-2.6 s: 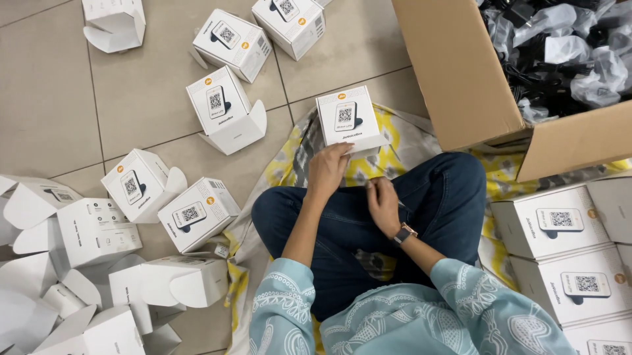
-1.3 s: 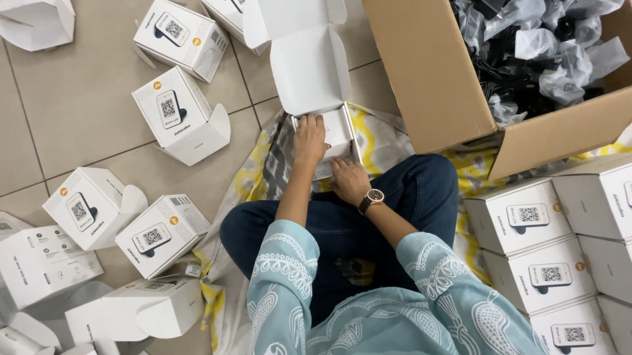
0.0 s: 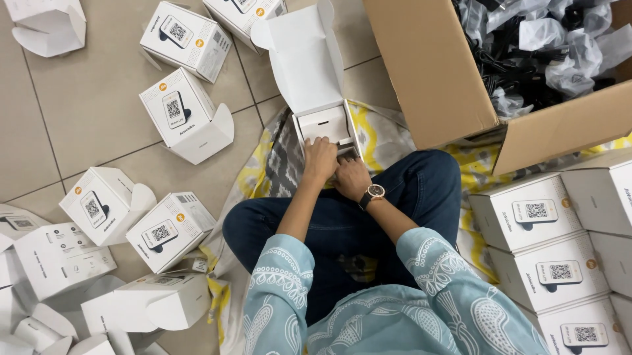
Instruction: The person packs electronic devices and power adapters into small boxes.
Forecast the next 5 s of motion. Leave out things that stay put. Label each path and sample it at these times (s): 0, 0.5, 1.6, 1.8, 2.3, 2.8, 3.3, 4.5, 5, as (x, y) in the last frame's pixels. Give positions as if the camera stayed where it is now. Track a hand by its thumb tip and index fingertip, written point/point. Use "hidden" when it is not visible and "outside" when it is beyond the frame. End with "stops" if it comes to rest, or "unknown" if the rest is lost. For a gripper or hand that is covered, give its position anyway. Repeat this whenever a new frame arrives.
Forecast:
coiled black cable: hidden hidden hidden hidden (524, 60) (410, 105) (336, 143) stops
power adapter in plastic wrap: hidden hidden (541, 31) (541, 31) (554, 36) (555, 76) (376, 122) (345, 138) (342, 140)
left hand: (330, 160)/(330, 157) (350, 138)/(353, 121) (496, 94)/(498, 88) (496, 95)/(504, 83) (507, 85)/(516, 72) (392, 105)/(391, 95) (326, 158)/(319, 149) (340, 162)/(346, 168) (343, 166)/(339, 162)
right hand: (331, 183)/(337, 168) (368, 160)/(362, 152) (512, 69)/(534, 46) (511, 71)/(541, 49) (538, 59)/(553, 40) (561, 78)/(570, 73) (390, 119)/(388, 109) (337, 153)/(338, 149) (341, 155)/(338, 149)

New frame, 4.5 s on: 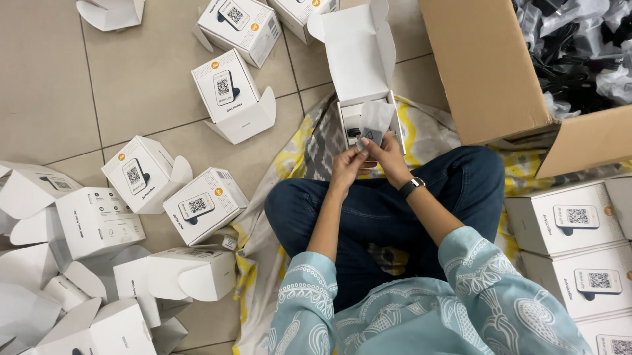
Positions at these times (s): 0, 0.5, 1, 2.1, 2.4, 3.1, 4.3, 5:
power adapter in plastic wrap: (374, 125) (370, 128) (362, 147) (371, 132) (372, 131) (369, 123) hidden hidden
left hand: (366, 150)/(371, 157) (369, 153)/(366, 149) (367, 160)/(350, 134) (362, 128)/(360, 121) (364, 127)/(363, 117) (372, 148)/(367, 140) (366, 120)/(363, 122) (368, 121)/(364, 110)
right hand: (366, 140)/(366, 137) (368, 143)/(364, 138) (374, 157)/(365, 137) (378, 161)/(386, 134) (378, 161)/(386, 134) (377, 162)/(398, 126) (377, 161)/(396, 126) (379, 159)/(391, 130)

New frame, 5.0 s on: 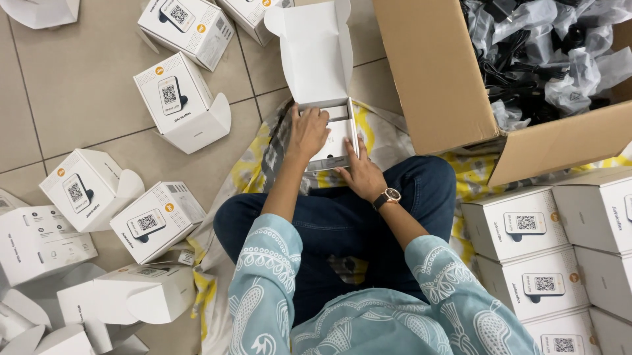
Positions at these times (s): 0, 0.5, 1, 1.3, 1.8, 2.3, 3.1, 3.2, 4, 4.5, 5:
white product box with QR picture: (326, 134) (324, 134) (326, 134) (326, 133) (327, 132) (339, 135) (324, 150) (324, 150) (327, 139) (329, 136) (326, 134)
left hand: (328, 128)/(323, 115) (320, 140)/(318, 108) (320, 133)/(319, 110) (331, 149)/(319, 110) (308, 99)/(284, 80) (327, 167)/(311, 142) (347, 233)/(345, 221) (343, 193)/(336, 193) (323, 161)/(312, 171) (334, 175)/(305, 147) (331, 172)/(315, 151)
right hand: (338, 168)/(349, 137) (337, 168)/(349, 136) (336, 169)/(347, 138) (337, 169)/(348, 139) (337, 169)/(356, 135) (361, 149)/(379, 126) (352, 234)/(339, 210) (358, 189)/(349, 177) (344, 148)/(350, 151) (348, 154)/(350, 147) (340, 159)/(352, 145)

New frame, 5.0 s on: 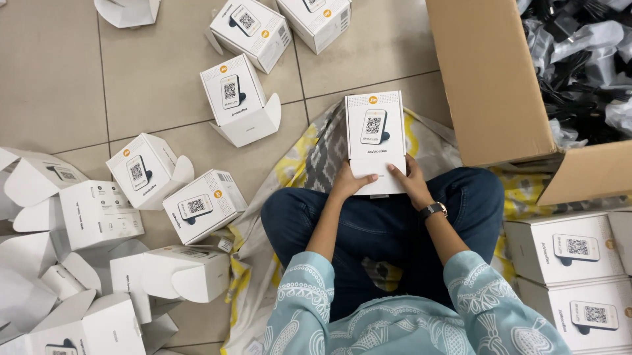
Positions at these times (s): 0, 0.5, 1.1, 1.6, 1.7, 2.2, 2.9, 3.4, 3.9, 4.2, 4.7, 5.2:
white product box with QR picture: (376, 140) (378, 140) (382, 137) (378, 136) (377, 139) (378, 135) (546, 242) (552, 255) (565, 254) stops
white product box with QR picture: (239, 100) (239, 100) (239, 100) (239, 100) (239, 100) (239, 100) (239, 100) (239, 100) (239, 100) (239, 100) (230, 87) (246, 88)
left hand: (377, 177)/(362, 156) (379, 182)/(361, 157) (379, 175)/(346, 151) (368, 174)/(352, 163) (370, 177)/(357, 167) (363, 160)/(351, 159) (558, 267)/(543, 227) (551, 264)/(541, 228) (496, 228)/(485, 195) (334, 146)/(321, 130) (232, 111)/(205, 111) (243, 111)/(230, 104)
right hand: (389, 166)/(399, 154) (388, 167)/(396, 158) (396, 166)/(408, 158) (388, 170)/(402, 164) (387, 170)/(400, 163) (403, 162)/(401, 160) (577, 305)/(574, 286) (560, 307)/(563, 298) (558, 291)/(565, 282) (384, 172)/(382, 164) (273, 115)/(273, 96) (280, 114)/(287, 92)

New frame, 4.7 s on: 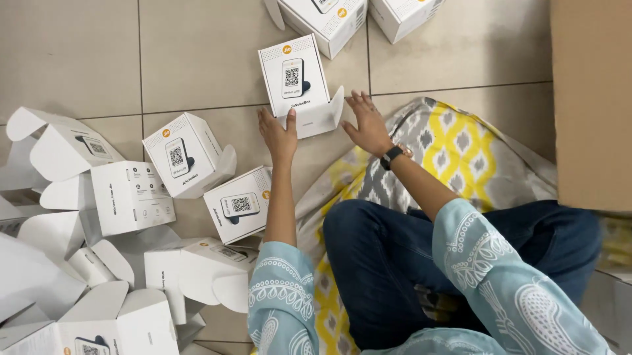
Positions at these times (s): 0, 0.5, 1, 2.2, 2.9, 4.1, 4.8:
white product box with QR picture: (298, 86) (336, 101) (454, 159) (473, 176) (459, 178) (455, 172) (462, 181)
left hand: (294, 111)/(263, 107) (323, 124)/(305, 111) (451, 219)/(430, 164) (457, 217)/(462, 206) (486, 163)/(477, 153) (448, 191)/(443, 192) (467, 197)/(469, 190)
right hand: (344, 123)/(347, 101) (366, 132)/(374, 104) (469, 181)/(476, 161) (435, 212)/(451, 198) (440, 214)/(453, 188) (447, 215)/(451, 210) (474, 213)/(475, 208)

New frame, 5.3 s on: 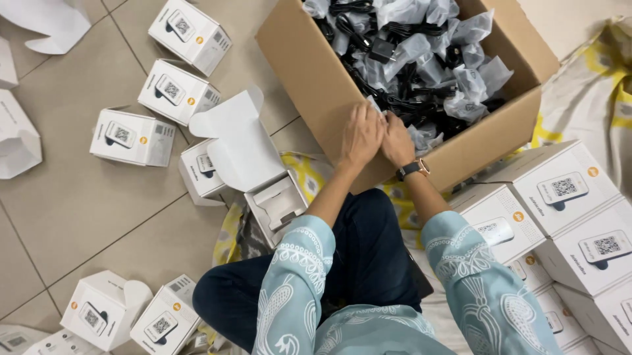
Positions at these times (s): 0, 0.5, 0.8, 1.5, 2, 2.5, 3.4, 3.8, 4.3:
coiled black cable: hidden hidden hidden hidden hidden (395, 76) (319, 203) (332, 206) (282, 220)
black power adapter: hidden hidden hidden hidden hidden hidden (303, 218) (272, 226) (265, 227)
left hand: (380, 118)/(373, 108) (391, 56)/(392, 43) (398, 94)/(396, 72) (406, 126)/(398, 97) (422, 116)/(400, 98) (407, 73)/(386, 75) (291, 212)/(300, 215) (284, 220)/(268, 217) (272, 223)/(254, 215)
right hand: (380, 122)/(385, 111) (376, 128)/(383, 119) (374, 129)/(382, 122) (372, 127)/(380, 130) (369, 126)/(376, 127) (367, 128)/(377, 126) (317, 197)/(309, 197) (330, 198)/(328, 198) (288, 219)/(285, 203)

